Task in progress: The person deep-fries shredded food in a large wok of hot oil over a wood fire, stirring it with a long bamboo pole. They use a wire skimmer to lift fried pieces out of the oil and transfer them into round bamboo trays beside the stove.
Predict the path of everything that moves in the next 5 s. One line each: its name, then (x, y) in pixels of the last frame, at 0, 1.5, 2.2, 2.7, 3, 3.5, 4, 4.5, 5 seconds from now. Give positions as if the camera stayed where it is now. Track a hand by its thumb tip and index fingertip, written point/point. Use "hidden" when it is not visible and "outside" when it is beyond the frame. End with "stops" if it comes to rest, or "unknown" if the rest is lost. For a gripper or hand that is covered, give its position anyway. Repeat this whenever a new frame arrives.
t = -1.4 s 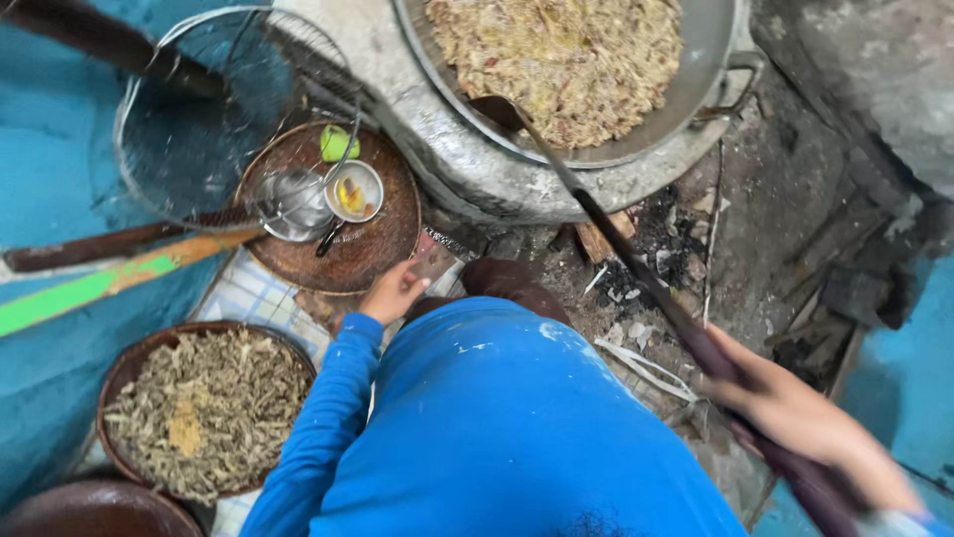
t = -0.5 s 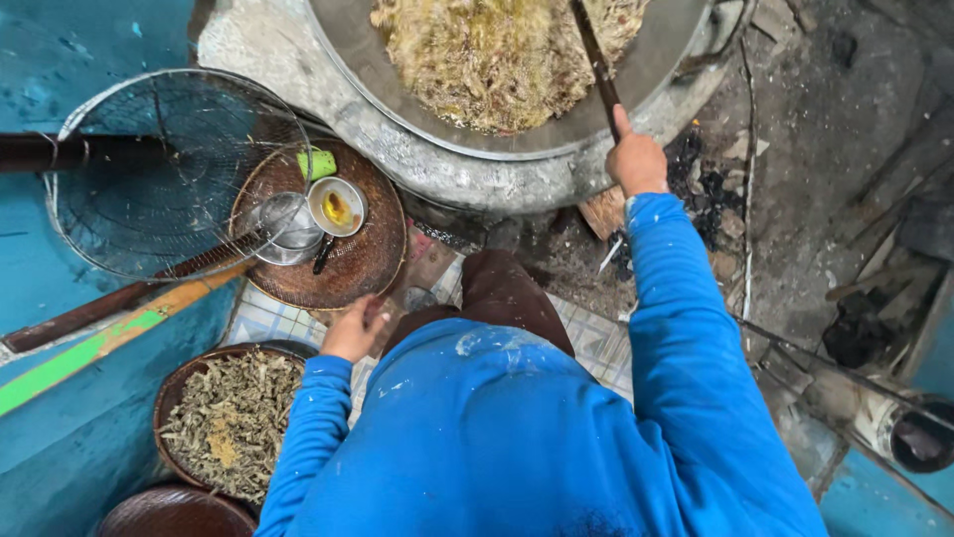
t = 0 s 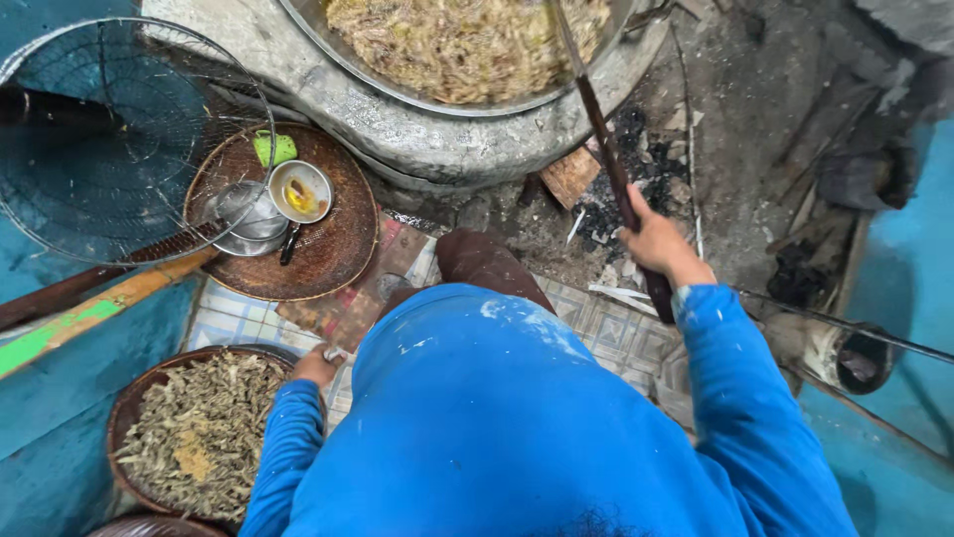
long wooden-handled metal spatula: (599, 127) outside (509, 191) (510, 179) (477, 84) outside (444, 82) (525, 174) (500, 77)
left hand: (361, 341)/(334, 325) (334, 303)/(309, 300) (307, 330)/(286, 325) (307, 332)/(294, 334) (320, 302)/(305, 304) (332, 315)/(317, 324) (325, 312)/(305, 304) (551, 243)/(600, 215) (482, 153)/(496, 124)
right hand: (623, 234)/(633, 184) (479, 72)/(487, 12) (559, 301)/(557, 234) (549, 270)/(551, 205) (499, 183)/(510, 131) (487, 47)/outside (486, 184)/(484, 122) (603, 305)/(609, 235) (548, 205)/(554, 158)

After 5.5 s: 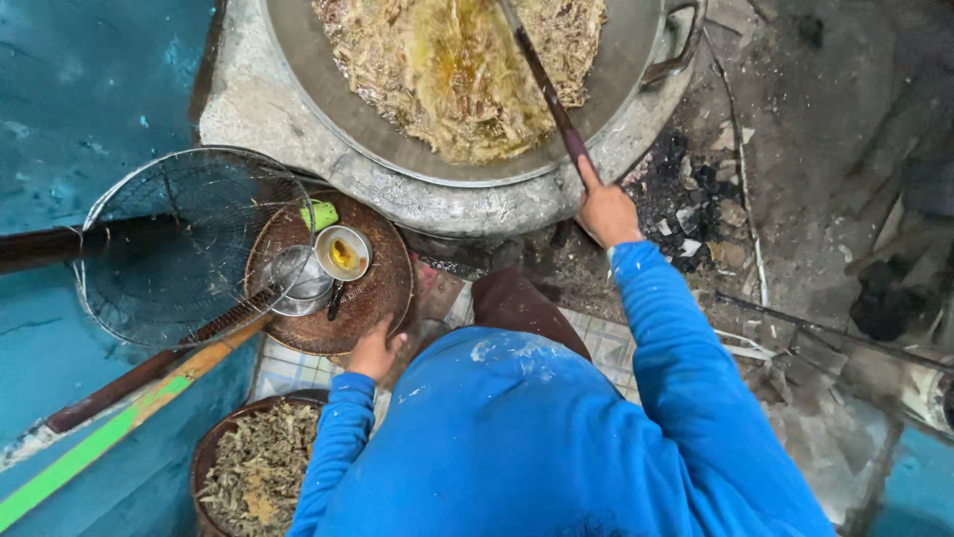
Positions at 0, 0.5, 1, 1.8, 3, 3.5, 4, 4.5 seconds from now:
long wooden-handled metal spatula: (534, 63) (593, 174) (651, 323) (471, 115) (533, 313) (478, 226) (477, 84) (467, 113)
left hand: (412, 329)/(395, 303) (363, 419)/(342, 406) (372, 380)/(360, 355) (525, 244)/(550, 208) (505, 410)/(518, 376) (371, 391)/(342, 365) (394, 467)/(362, 461) (411, 492)/(388, 474)
right hand: (580, 190)/(580, 143) (621, 303)/(634, 256) outside/(808, 477) (509, 237)/(522, 209) (674, 533)/(661, 432) (549, 348)/(547, 292) (516, 217)/(528, 165) (553, 239)/(542, 183)

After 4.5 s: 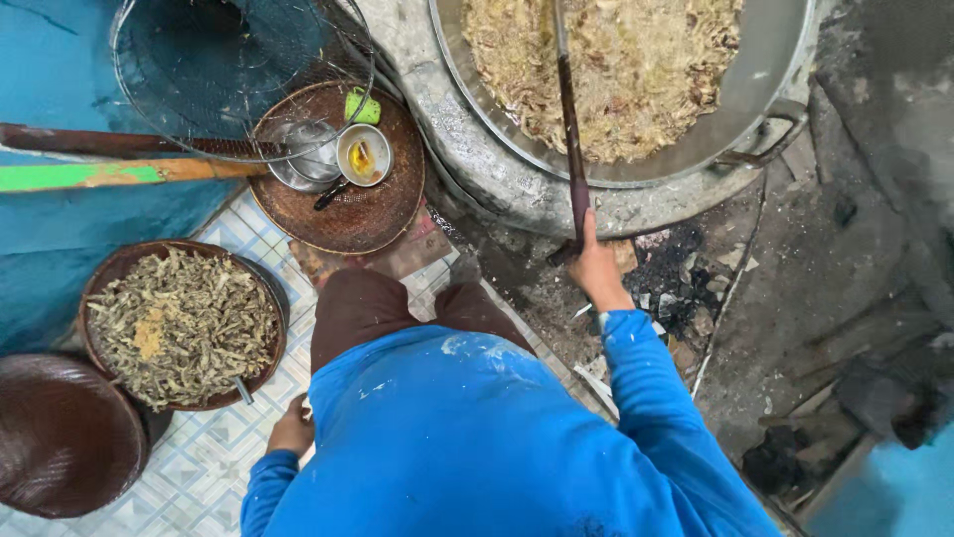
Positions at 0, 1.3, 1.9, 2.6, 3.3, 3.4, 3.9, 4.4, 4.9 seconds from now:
long wooden-handled metal spatula: (568, 101) (523, 133) (542, 127) (510, 312) (560, 117) (592, 84) (639, 124) (558, 257) (523, 241)
left hand: (322, 401)/(309, 375) (256, 325)/(234, 312) (273, 354)/(260, 344) (215, 315)/(204, 311) (290, 331)/(273, 325) (298, 319)/(279, 311) (289, 291)/(268, 273) (209, 334)/(201, 335) (261, 291)/(267, 268)
right hand: (573, 254)/(594, 201) (485, 249)/(521, 208) (546, 275)/(564, 217) outside/(561, 458) (533, 233)/(565, 194) (562, 206)/(589, 169) (611, 249)/(644, 208) (537, 422)/(578, 372) (524, 386)/(556, 339)

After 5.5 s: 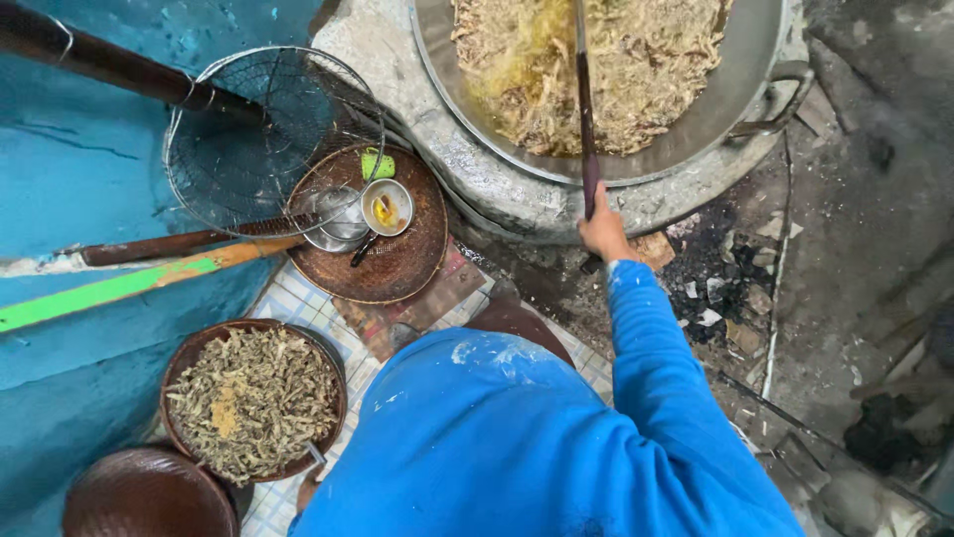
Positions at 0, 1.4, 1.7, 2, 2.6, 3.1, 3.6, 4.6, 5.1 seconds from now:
long wooden-handled metal spatula: (584, 92) (581, 284) (598, 193) (648, 120) (643, 238) (600, 338) (580, 204) (500, 157) (521, 283)
left hand: (342, 457)/(328, 440) (453, 344)/(465, 312) (402, 333)/(392, 310) (428, 329)/(416, 304) (386, 366)/(385, 334) (622, 476)/(677, 477) (576, 279)/(579, 268) (422, 347)/(419, 318) (331, 368)/(326, 352)
right hand: (573, 212)/(605, 166) (600, 435)/(619, 378) (599, 306)/(614, 260) (655, 242)/(667, 194) (622, 374)/(650, 321) outside/(720, 532) (601, 325)/(624, 287) (531, 311)/(553, 272) (608, 515)/(634, 445)

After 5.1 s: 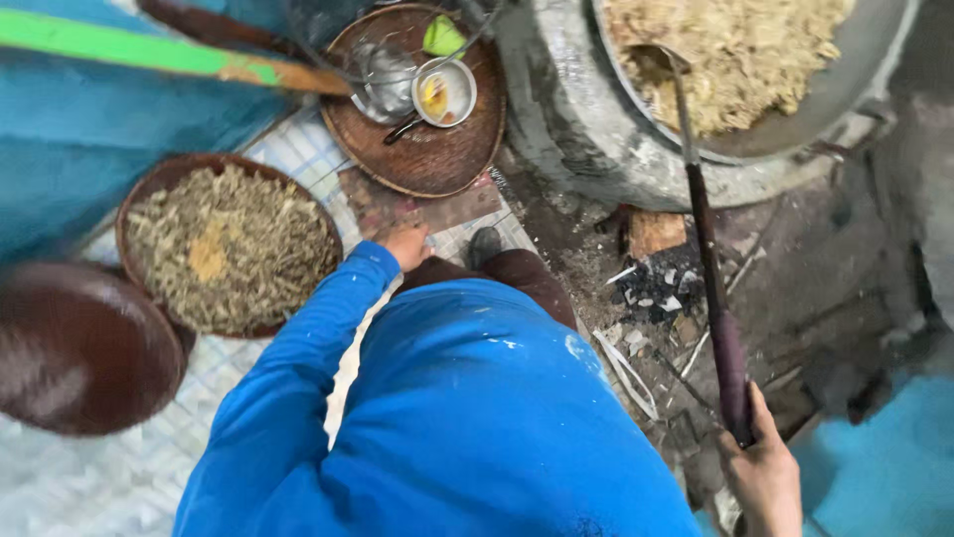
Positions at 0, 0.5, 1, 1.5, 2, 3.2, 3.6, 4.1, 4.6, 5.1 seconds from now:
long wooden-handled metal spatula: (704, 227) (665, 167) (612, 162) hidden hidden (669, 146) (715, 66) (715, 37) (732, 189) (712, 170)
round bamboo tray of fried shreds: (230, 246) (230, 246) (230, 246) (239, 235) (272, 226) (268, 211) stops
left hand: (437, 250)/(429, 231) (378, 340)/(357, 329) (359, 358)/(323, 357) (345, 350)/(311, 354) (362, 344)/(328, 347) (363, 342)/(364, 335) (384, 324)/(372, 312) (416, 306)/(394, 281) (423, 248)/(415, 223) (588, 233)/(606, 203)
right hand: (719, 434)/(753, 386) (640, 291)/(670, 261) (390, 264)/(402, 274) (316, 225)/(320, 236) (337, 187)/(354, 195) (626, 268)/(664, 252) (671, 195)/(710, 169) (673, 172)/(722, 131) (721, 359)/(760, 312) (705, 307)/(730, 272)

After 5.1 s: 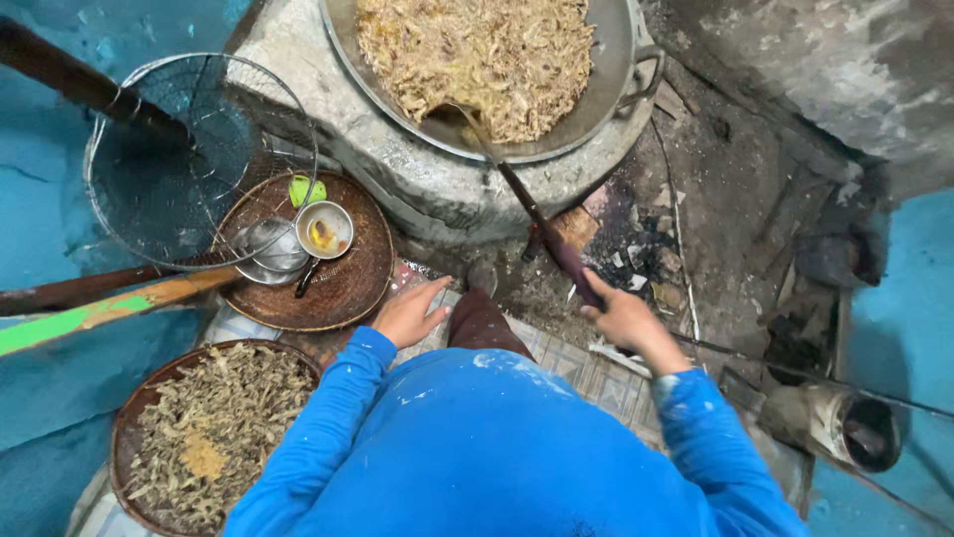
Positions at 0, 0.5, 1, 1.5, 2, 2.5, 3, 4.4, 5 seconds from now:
long wooden-handled metal spatula: (525, 198) (566, 58) (628, 125) (672, 192) (599, 180) (548, 79) (498, 106) (555, 162) (560, 203)
left hand: (447, 311)/(447, 277) (469, 257)/(452, 234) (452, 278)/(432, 259) (408, 353)/(391, 338) (474, 280)/(467, 256) (429, 276)/(406, 260) (435, 313)/(417, 295) (415, 324)/(397, 304) (382, 363)/(364, 348)
right hand: (586, 311)/(589, 269) (607, 163)/(606, 129) (660, 221)/(660, 181) (796, 362)/(795, 309) (683, 297)/(680, 254) (581, 185)/(584, 139) (546, 228)/(541, 176) (595, 242)/(592, 249) (629, 324)/(591, 308)

